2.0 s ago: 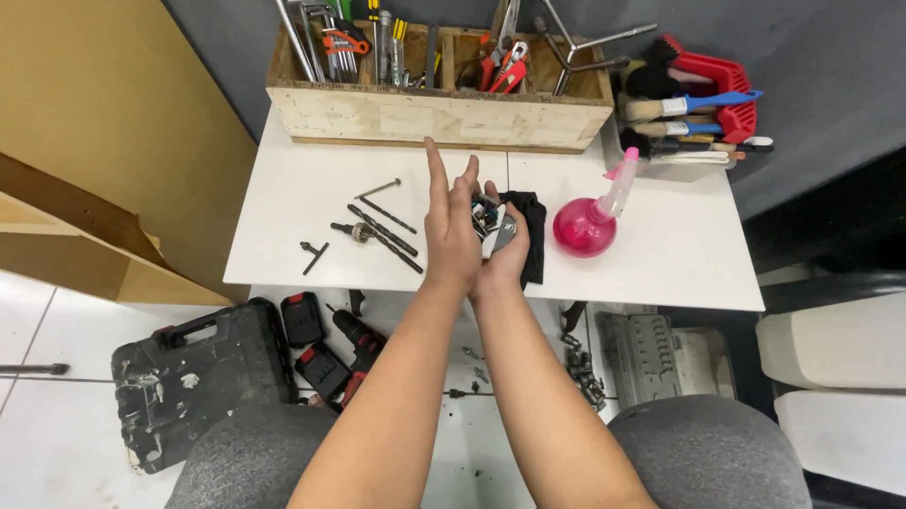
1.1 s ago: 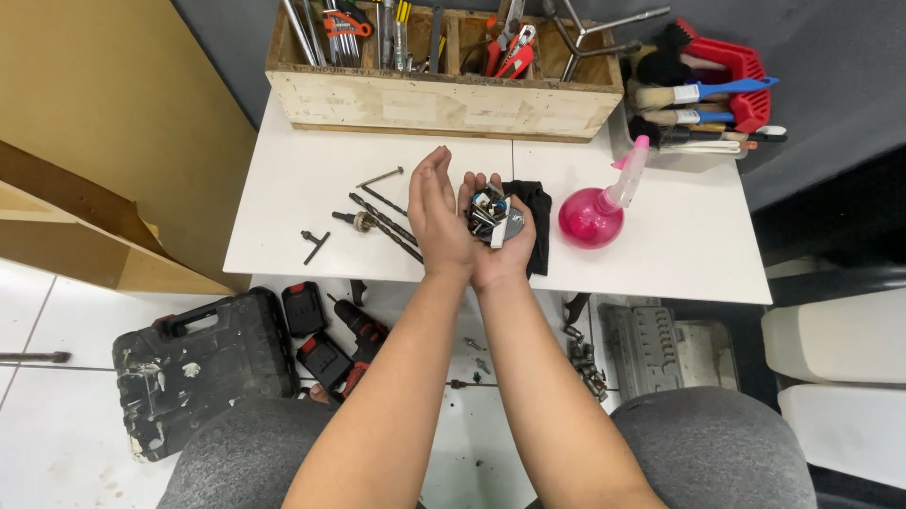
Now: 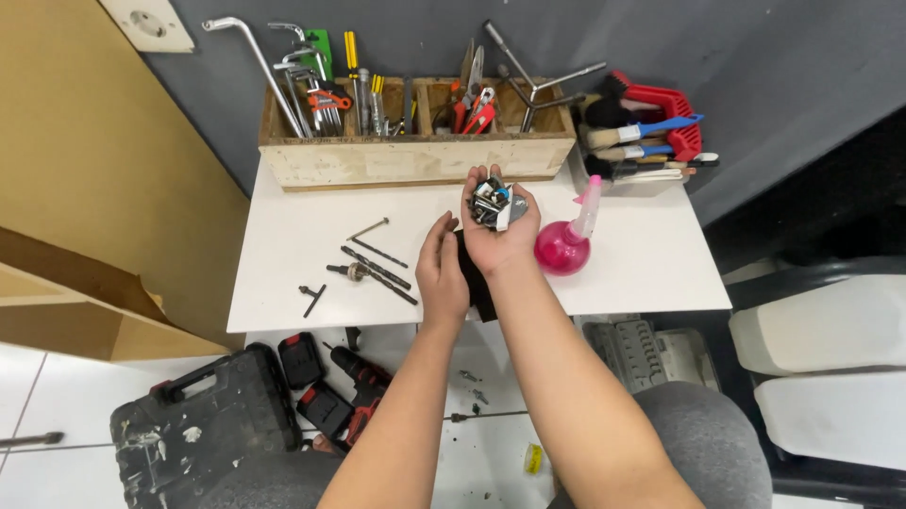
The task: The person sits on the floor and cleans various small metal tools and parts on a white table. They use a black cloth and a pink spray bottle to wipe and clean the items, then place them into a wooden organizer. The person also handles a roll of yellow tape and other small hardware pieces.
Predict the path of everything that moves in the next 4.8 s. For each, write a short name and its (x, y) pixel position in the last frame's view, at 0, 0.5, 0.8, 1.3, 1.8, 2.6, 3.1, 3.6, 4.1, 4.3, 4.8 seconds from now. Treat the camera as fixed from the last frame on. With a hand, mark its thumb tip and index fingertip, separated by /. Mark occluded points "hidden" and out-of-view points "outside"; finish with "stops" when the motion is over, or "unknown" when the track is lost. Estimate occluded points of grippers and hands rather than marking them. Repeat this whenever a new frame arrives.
handful of small metal parts: (495, 204) (533, 124) (545, 112) (521, 111) (526, 96) hidden hidden hidden hidden hidden hidden
left hand: (450, 235)/(450, 215) (496, 226)/(495, 211) (491, 237)/(494, 224) (483, 247)/(490, 241) (486, 251)/(491, 245) (485, 253)/(489, 248) (487, 253)/(490, 248) (489, 254)/(492, 249) (475, 246)/(480, 242) (458, 236)/(465, 231) (442, 292)/(453, 309)
right hand: (513, 185)/(494, 167) (572, 103)/(540, 97) (568, 85)/(550, 92) (521, 76)/(536, 89) (504, 86)/(520, 93) (501, 104)/(511, 111) (510, 113)/(517, 96) (514, 118)/(515, 112) (501, 129)/(509, 115) (479, 164)/(484, 153) (457, 268)/(457, 265)

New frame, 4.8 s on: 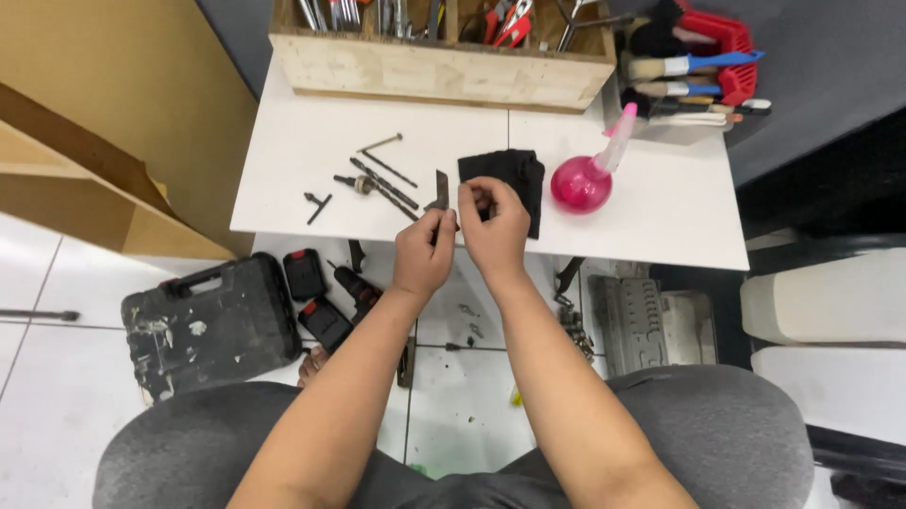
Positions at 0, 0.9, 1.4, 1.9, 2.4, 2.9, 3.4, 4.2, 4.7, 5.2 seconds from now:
silver bolt: (469, 310) (469, 310) (469, 310) (469, 310) (469, 310) (469, 310) (468, 316) (447, 348) hidden hidden
short silver bolt: (476, 329) (476, 329) (474, 334) (472, 339) (470, 344) (437, 342) (432, 351) hidden hidden hidden
left hand: (448, 213)/(458, 233) (441, 346)/(443, 339) (455, 359)/(459, 354) (447, 343)/(442, 340) (444, 349)/(442, 345) (430, 323)/(441, 333) (428, 330)/(437, 338) (443, 328)/(451, 339) (480, 354)/(479, 367) (499, 371)/(498, 383)
right hand: (466, 188)/(467, 185) (491, 342)/(494, 336) (504, 351)/(499, 339) (519, 348)/(522, 346) (485, 347)/(492, 345) (442, 342)/(445, 333) (471, 323)/(471, 309) (463, 340)/(463, 336) (504, 382)/(528, 371) (517, 389)/(526, 380)

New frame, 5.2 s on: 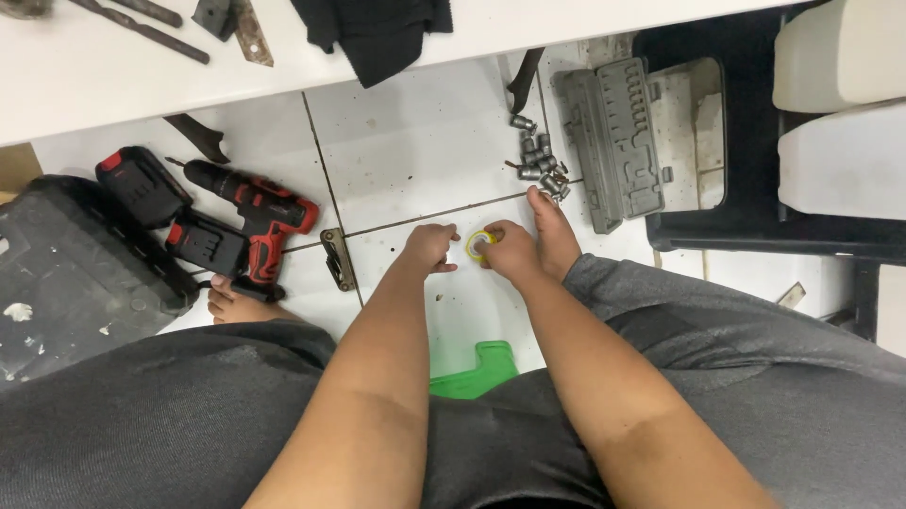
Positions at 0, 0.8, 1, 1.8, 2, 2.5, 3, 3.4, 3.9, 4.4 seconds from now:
roll of yellow tape: (480, 247) (404, 228) (375, 236) (302, 245) (316, 242) (331, 228) (236, 185) (129, 76) outside outside
folding metal hex key set: (338, 259) (338, 259) (338, 259) (341, 243) (357, 243) (347, 207) (276, 161) (207, 36) outside outside
left hand: (453, 229)/(455, 242) (396, 220)/(392, 234) (366, 229)/(364, 243) (293, 245)/(307, 253) (304, 241)/(317, 247) (318, 214)/(333, 217) (203, 162)/(233, 172) (63, 20)/(148, 89) outside/(164, 2) (231, 16)/outside
right hand: (478, 244)/(487, 229) (407, 223)/(413, 210) (386, 213)/(385, 215) (330, 264)/(345, 228) (345, 239)/(348, 235) (309, 214)/(332, 203) (231, 163)/(254, 166) (116, 25)/(164, 32) outside outside

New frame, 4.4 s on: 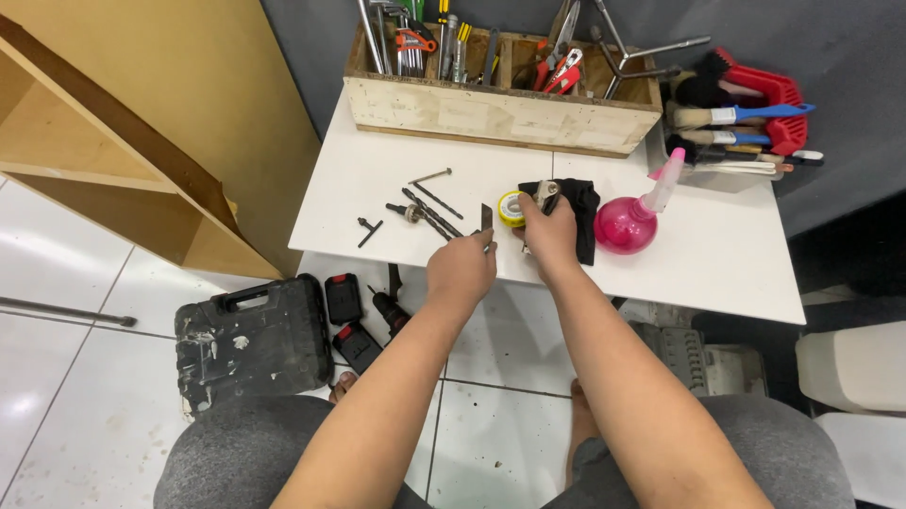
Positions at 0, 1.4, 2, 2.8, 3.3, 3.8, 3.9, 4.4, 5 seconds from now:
roll of yellow tape: (512, 208) (491, 208) stops
folding metal hex key set: (545, 202) (513, 201) (514, 202) (520, 212) (520, 212) (520, 212) (520, 212) (516, 206) (531, 204)
left hand: (487, 249)/(488, 236) (445, 225)/(439, 218) (446, 225)/(438, 222) (432, 210)/(422, 218) (455, 194)/(459, 197) (545, 238)/(525, 200) (538, 240)/(523, 203) (521, 235)/(520, 209) (520, 219)/(527, 215)
right hand: (517, 193)/(544, 197) (508, 204)/(526, 197) (508, 205)/(526, 195) (547, 204)/(548, 187) (616, 183)/(648, 171) (569, 226)/(576, 212) (554, 240)/(559, 214) (561, 238)/(565, 216) (569, 214)/(564, 199)

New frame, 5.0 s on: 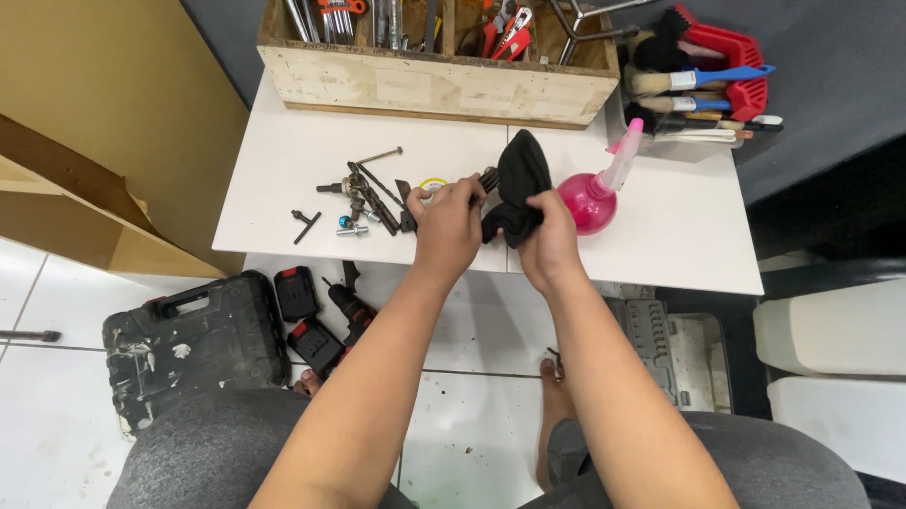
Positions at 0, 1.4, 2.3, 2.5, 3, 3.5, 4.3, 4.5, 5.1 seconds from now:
black cloth: (520, 184) (494, 179) (525, 205) stops
pink spray bottle: (592, 199) (592, 199) (585, 201) (584, 222) (562, 265) (566, 261) (561, 266) (581, 224) (604, 212)
folding metal hex key set: (484, 185) (433, 179) (500, 199) (502, 195) (481, 183) (491, 188) (482, 185) (483, 187) (472, 188)
left hand: (473, 203)/(480, 198) (410, 156)/(436, 155) (489, 173)/(507, 182) (489, 168)/(508, 176) (465, 157)/(482, 165) (477, 164)/(494, 169) (468, 159)/(483, 167) (468, 161)/(487, 169) (458, 165)/(481, 166)
right hand: (524, 196)/(518, 179) (517, 211)/(508, 170) (578, 175)/(626, 126) (571, 173)/(575, 166) (513, 232)/(509, 229) (523, 219)/(522, 218) (521, 230)/(518, 221) (567, 178)/(583, 166) (661, 172)/(708, 150)

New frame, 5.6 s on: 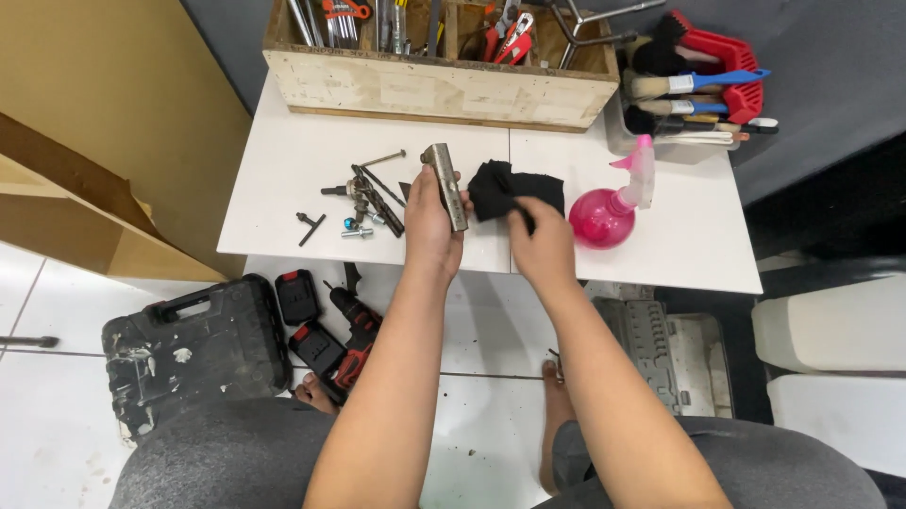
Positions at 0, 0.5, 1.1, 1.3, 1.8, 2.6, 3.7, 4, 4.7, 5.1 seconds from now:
black cloth: (510, 192) (494, 168) (475, 192) (502, 164) (498, 157) (502, 162) (467, 197) (479, 187) (459, 231) (456, 214)
folding metal hex key set: (446, 187) (458, 177) (472, 166) hidden hidden hidden (456, 170) (471, 173) (424, 192) (432, 176)
left hand: (426, 167)/(445, 167) (485, 172)/(498, 170) (466, 173)/(476, 171) (492, 190)/(508, 191) (475, 192)/(475, 170) (489, 190)/(485, 169) (439, 179)/(448, 164) (450, 185)/(458, 169) (398, 158)/(431, 149) (406, 156)/(441, 145)
right hand: (514, 211)/(515, 199) (495, 200)/(503, 193) (475, 221)/(478, 168) (507, 185)/(511, 138) (501, 183)/(501, 137) (518, 175)/(527, 132) (472, 203)/(477, 171) (482, 187)/(480, 165) (455, 242)/(452, 217) (455, 234)/(444, 202)

